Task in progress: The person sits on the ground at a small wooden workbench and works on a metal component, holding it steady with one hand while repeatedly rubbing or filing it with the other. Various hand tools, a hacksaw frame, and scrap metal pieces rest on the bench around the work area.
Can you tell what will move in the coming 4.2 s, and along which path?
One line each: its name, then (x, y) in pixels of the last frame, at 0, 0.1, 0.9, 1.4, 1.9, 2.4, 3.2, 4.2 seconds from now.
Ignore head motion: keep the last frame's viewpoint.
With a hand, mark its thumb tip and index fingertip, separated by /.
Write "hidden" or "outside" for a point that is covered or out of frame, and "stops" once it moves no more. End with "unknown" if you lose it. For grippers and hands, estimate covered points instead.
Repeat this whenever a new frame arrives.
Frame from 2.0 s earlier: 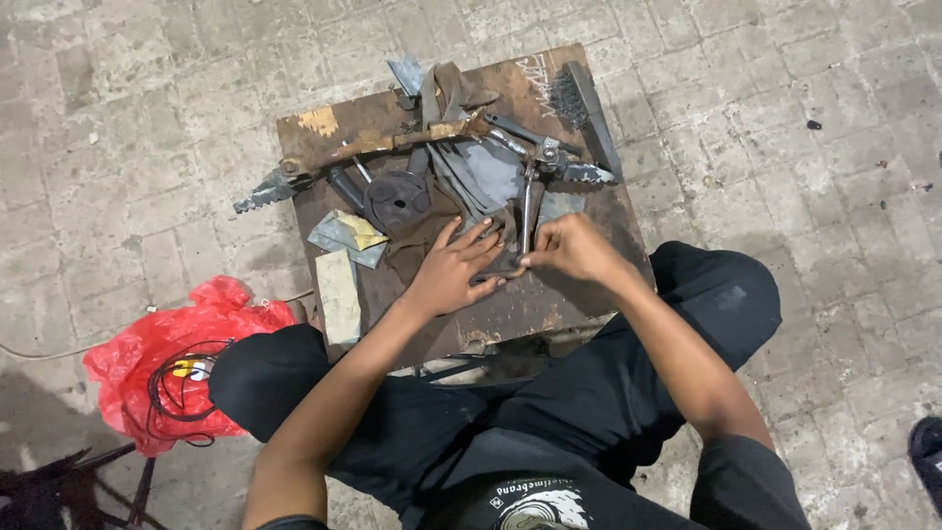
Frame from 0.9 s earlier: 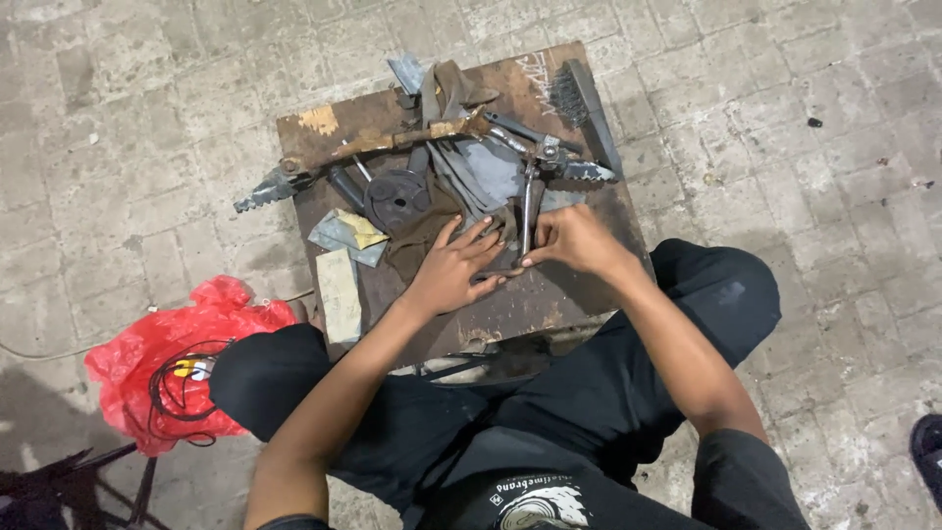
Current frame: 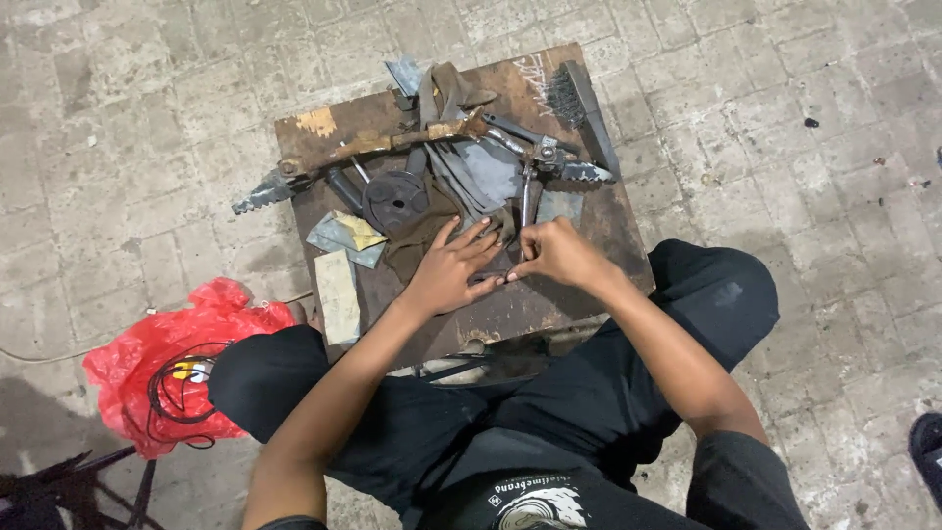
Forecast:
small piece of sandpaper: (512, 275) (522, 267) (521, 267) (515, 275) (522, 273) (515, 279) (526, 258) (524, 244)
right hand: (517, 277)/(534, 260) (526, 266)/(543, 248) (526, 266)/(543, 251) (522, 277)/(538, 261) (529, 274)/(544, 259) (522, 280)/(535, 265) (531, 263)/(543, 254) (527, 249)/(541, 247)

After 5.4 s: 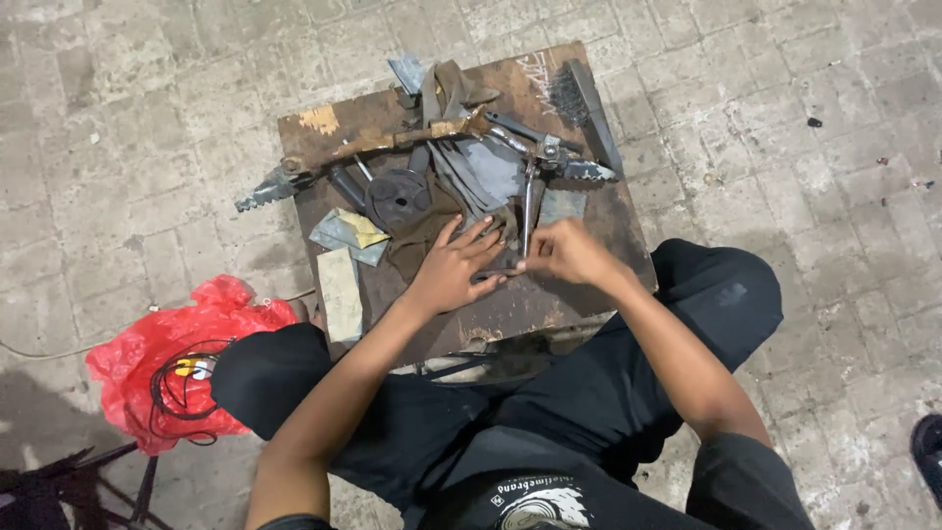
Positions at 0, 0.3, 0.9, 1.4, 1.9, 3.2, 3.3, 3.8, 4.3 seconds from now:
small piece of sandpaper: (521, 266) (525, 248) (528, 253) (519, 272) (517, 273) (509, 278) (512, 275) (524, 266) (524, 271)
right hand: (525, 267)/(535, 262) (527, 249)/(541, 247) (537, 253)/(550, 246) (522, 272)/(535, 259) (521, 272)/(534, 256) (514, 280)/(529, 266) (518, 275)/(531, 262) (529, 267)/(537, 260) (531, 274)/(531, 269)

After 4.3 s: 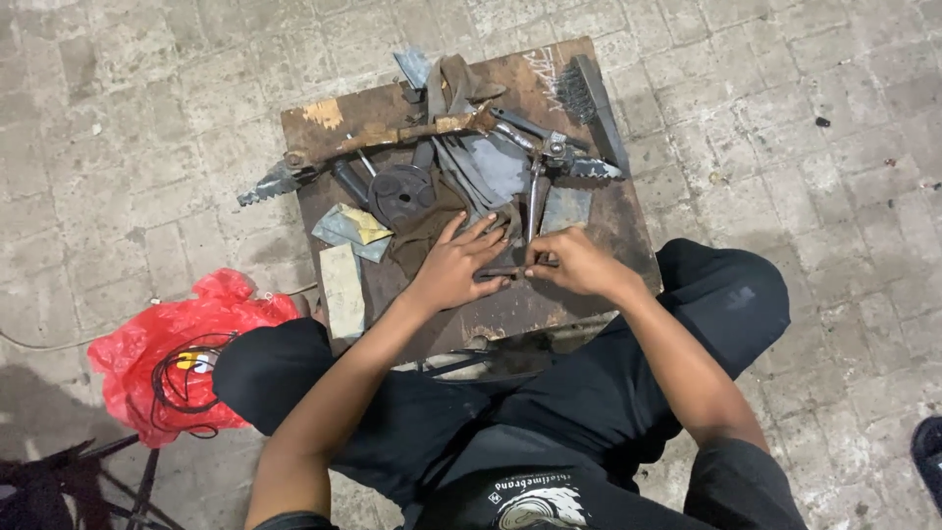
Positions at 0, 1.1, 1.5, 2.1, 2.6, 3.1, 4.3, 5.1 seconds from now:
small piece of sandpaper: (527, 271) (531, 249) (527, 242) (526, 258) (527, 246) (525, 266) stops
right hand: (534, 273)/(534, 269) (540, 252)/(539, 247) (539, 244)/(542, 241) (536, 260)/(538, 257) (537, 250)/(540, 246) (533, 269)/(536, 264) (538, 265)/(539, 261) (530, 268)/(532, 262)

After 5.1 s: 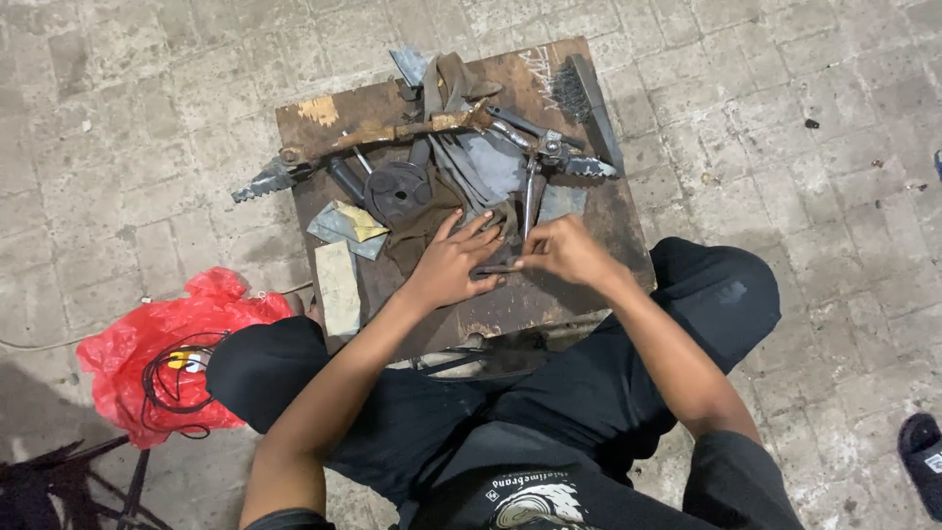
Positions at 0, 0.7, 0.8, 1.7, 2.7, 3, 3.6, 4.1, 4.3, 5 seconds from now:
small piece of sandpaper: (517, 264) (519, 264) (513, 271) (521, 260) (522, 258) (527, 249) (527, 230) (524, 236) (519, 246) (518, 254)
right hand: (526, 266)/(527, 260) (529, 267)/(535, 260) (518, 274)/(524, 268) (524, 265)/(532, 258) (528, 261)/(539, 257) (531, 252)/(543, 249) (530, 232)/(544, 233) (527, 237)/(538, 238) (523, 251)/(534, 248) (522, 255)/(532, 254)

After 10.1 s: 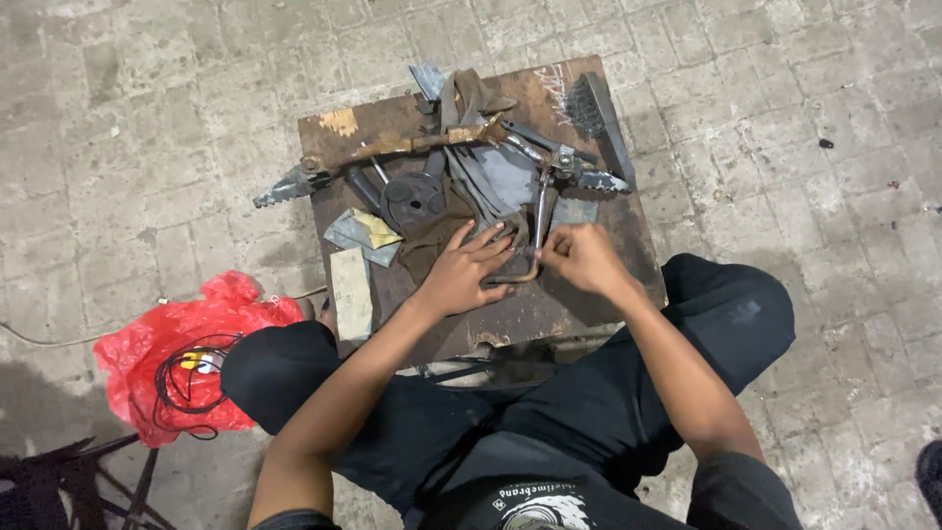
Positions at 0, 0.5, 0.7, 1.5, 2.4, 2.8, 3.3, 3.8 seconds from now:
small piece of sandpaper: (537, 255) (531, 267) (535, 259) (534, 264) (537, 253) (535, 255) (529, 272) (535, 255)

